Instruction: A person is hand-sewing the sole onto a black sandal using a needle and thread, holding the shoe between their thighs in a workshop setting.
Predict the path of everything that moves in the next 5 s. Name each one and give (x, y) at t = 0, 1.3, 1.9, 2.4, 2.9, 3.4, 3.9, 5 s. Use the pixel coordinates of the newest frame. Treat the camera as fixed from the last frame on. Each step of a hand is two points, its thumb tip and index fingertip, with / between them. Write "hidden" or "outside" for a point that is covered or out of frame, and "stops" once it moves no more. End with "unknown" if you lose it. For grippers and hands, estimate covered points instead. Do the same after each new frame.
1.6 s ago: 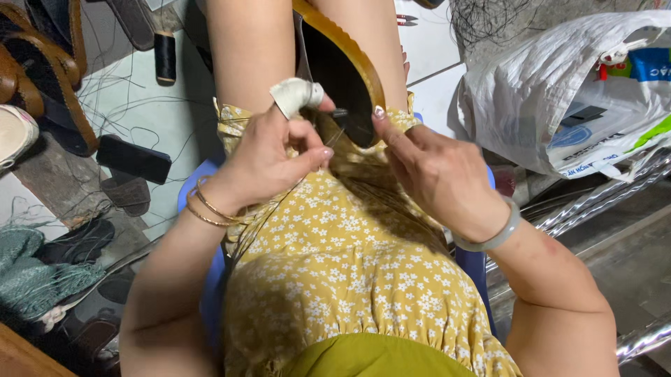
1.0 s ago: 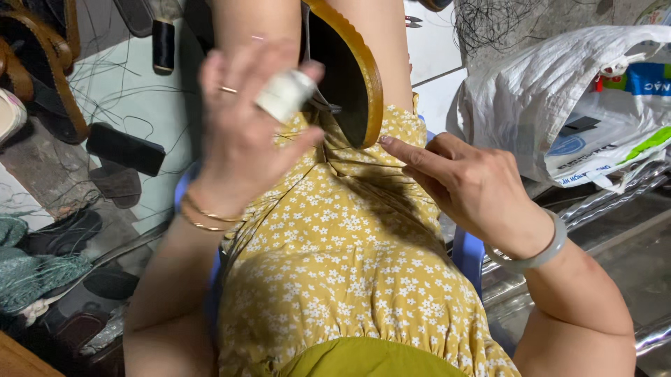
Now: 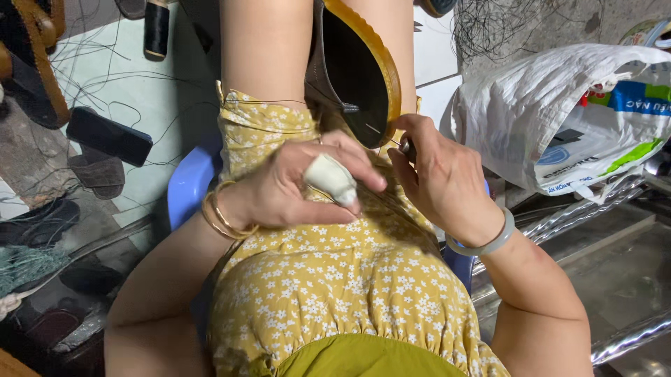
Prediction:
wooden-handled sewing awl: (407, 149) (445, 227) (432, 210) (541, 108) (427, 195) (469, 130) (427, 148) (412, 139)
black sewing thread: (267, 103) (406, 152) (316, 146) (400, 133) (281, 77) (288, 119) (268, 40) (271, 116)
left hand: (356, 223)/(362, 209) (344, 117)/(389, 99) (401, 216)/(402, 192) (276, 158)/(296, 146) unknown
right hand: (400, 154)/(402, 132) (449, 238)/(427, 181) (442, 214)/(393, 175) (527, 112)/(530, 92) (443, 146)/(452, 178) (470, 145)/(463, 121) (442, 163)/(405, 130) (407, 149)/(422, 146)

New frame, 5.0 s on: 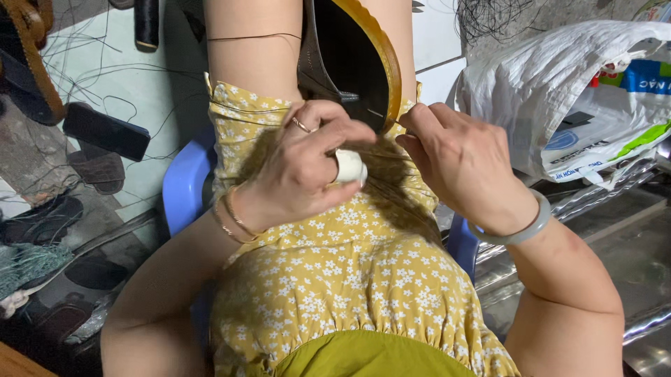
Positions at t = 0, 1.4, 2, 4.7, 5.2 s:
black sandal with amber sole: (354, 63) (348, 60) (347, 60) (347, 60) (354, 49)
wooden-handled sewing awl: (409, 129) (426, 144) (471, 199) (466, 33) (403, 71)
black sewing thread: (257, 110) (250, 73) (324, 68) (307, 39) (317, 117)
left hand: (360, 165)/(350, 163) (361, 157)/(359, 104) (292, 52)/(305, 33) unknown
right hand: (404, 140)/(420, 136) (439, 158)/(398, 110) (461, 212)/(437, 186) (435, 25)/(439, 25) (383, 72)/(374, 28)

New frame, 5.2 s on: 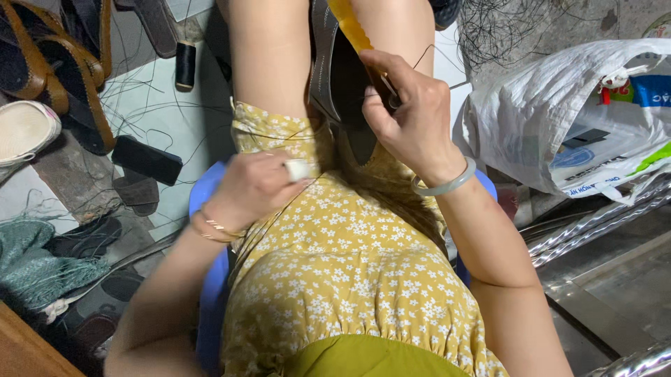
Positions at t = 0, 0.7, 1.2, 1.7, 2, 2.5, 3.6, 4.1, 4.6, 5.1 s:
black sandal with amber sole: (348, 79) (341, 92) (344, 93) (352, 87) (343, 95) (342, 95) (341, 97) (344, 93) (338, 95) (338, 95)
wooden-handled sewing awl: (390, 94) (411, 173) (408, 166) (404, 150) (399, 156) (389, 154) (384, 156) (436, 176) (460, 202) (405, 222)
black sewing thread: (315, 134) (234, 141) (234, 141) (234, 141) (254, 134) (340, 139) (349, 139) (386, 149) (298, 97) (299, 102)
left hand: (303, 181)/(285, 179) (351, 184)/(343, 110) (360, 176)/(374, 103) (374, 171)/(391, 98) (346, 167)/(339, 168) (340, 159)/(347, 122) (342, 155)/(351, 135) (361, 163)/(383, 132) (270, 90)/(260, 102) (378, 203)/(378, 183)
right hand: (373, 96)/(362, 60) (415, 184)/(387, 155) (414, 180)/(385, 148) (394, 166)/(394, 153) (393, 166)/(394, 155) (393, 162)/(380, 132) (384, 168)/(374, 136) (464, 192)/(412, 159) (426, 213)/(417, 197) (406, 206)/(377, 206)

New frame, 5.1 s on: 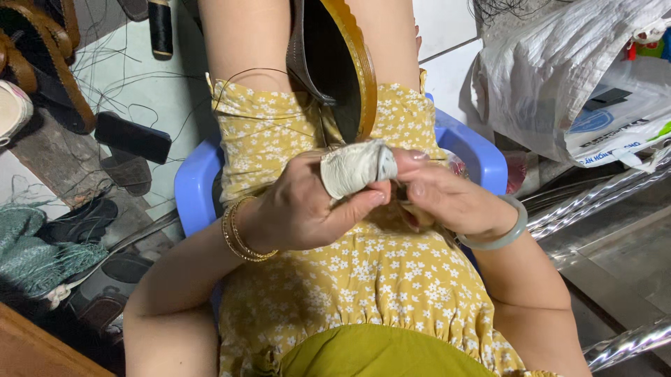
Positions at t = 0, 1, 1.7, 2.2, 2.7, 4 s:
wooden-handled sewing awl: (411, 209) (475, 100) (529, 127) (426, 140) (425, 143) (416, 135)
black sewing thread: (283, 79) (390, 107) (402, 124) (271, 115) (236, 100) (354, 123)
left hand: (381, 192)/(380, 170) (236, 96)/(257, 115) (331, 132)/(303, 113) (94, 90)/(72, 64) (366, 158)/(370, 62) (353, 159)/(361, 87)
right hand: (412, 193)/(379, 191) (466, 101)/(466, 77) (491, 109)/(494, 143) (428, 155)/(393, 118) (433, 161)/(395, 121) (425, 144)/(386, 108)

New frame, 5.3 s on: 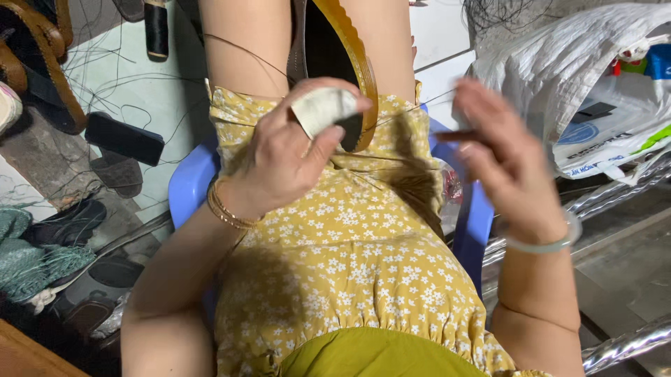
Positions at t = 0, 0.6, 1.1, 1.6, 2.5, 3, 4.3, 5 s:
wooden-handled sewing awl: (467, 137) (418, 138) (457, 160) (435, 136) (418, 132) (399, 132) (496, 181) (419, 163)
black sewing thread: (398, 113) (281, 58) (258, 84) (254, 101) (249, 126) (268, 126) (405, 139) (381, 125)
left hand: (347, 142)/(357, 122) (206, 9)/(227, 8) (212, 22)/(194, 4) unknown
right hand: (476, 148)/(465, 108) (393, 137)/(388, 136) (490, 124)/(472, 149) (438, 149)/(407, 103) (410, 138)/(385, 123) (398, 139)/(410, 136) (504, 206)/(471, 161) (408, 131)/(401, 143)

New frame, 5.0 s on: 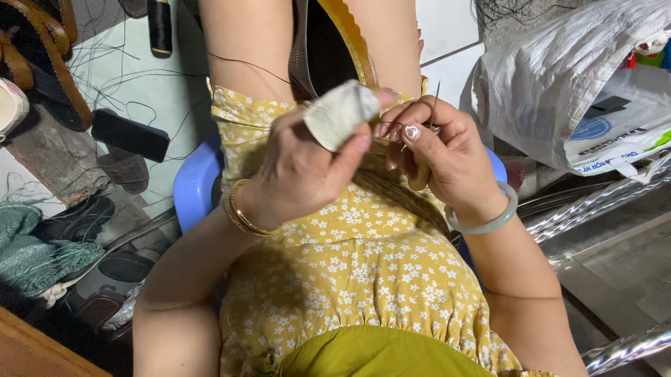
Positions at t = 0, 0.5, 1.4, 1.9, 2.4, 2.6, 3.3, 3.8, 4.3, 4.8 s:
black sandal with amber sole: (331, 58) (331, 58) (331, 58) (331, 58) (336, 70) (332, 77) (340, 75) (329, 81) (330, 85) (322, 82)
wooden-handled sewing awl: (421, 162) (600, 88) (426, 160) (421, 30) (380, 87) (446, 93) (417, 155) (407, 144) (387, 143) (468, 205)
black sewing thread: (383, 124) (413, 107) (252, 74) (280, 113) (273, 125) (269, 124) (246, 122) (249, 120) (348, 142) (399, 155)
left hand: (367, 142)/(369, 118) (316, 130)/(319, 90) outside/(118, 15) outside/(4, 42) (330, 178)/(315, 152) (157, 114)/(129, 109) (366, 166)/(377, 81) (342, 147)/(338, 140) (344, 160)/(346, 111) (340, 125)/(368, 106)
right hand: (410, 130)/(403, 142) (579, 90)/(592, 59) (454, 107)/(464, 135) (377, 36)/(380, 1) (360, 94)/(357, 56) (438, 119)/(429, 91) (415, 163)/(387, 134) (401, 159)/(394, 143) (395, 152)/(379, 124) (470, 221)/(443, 168)

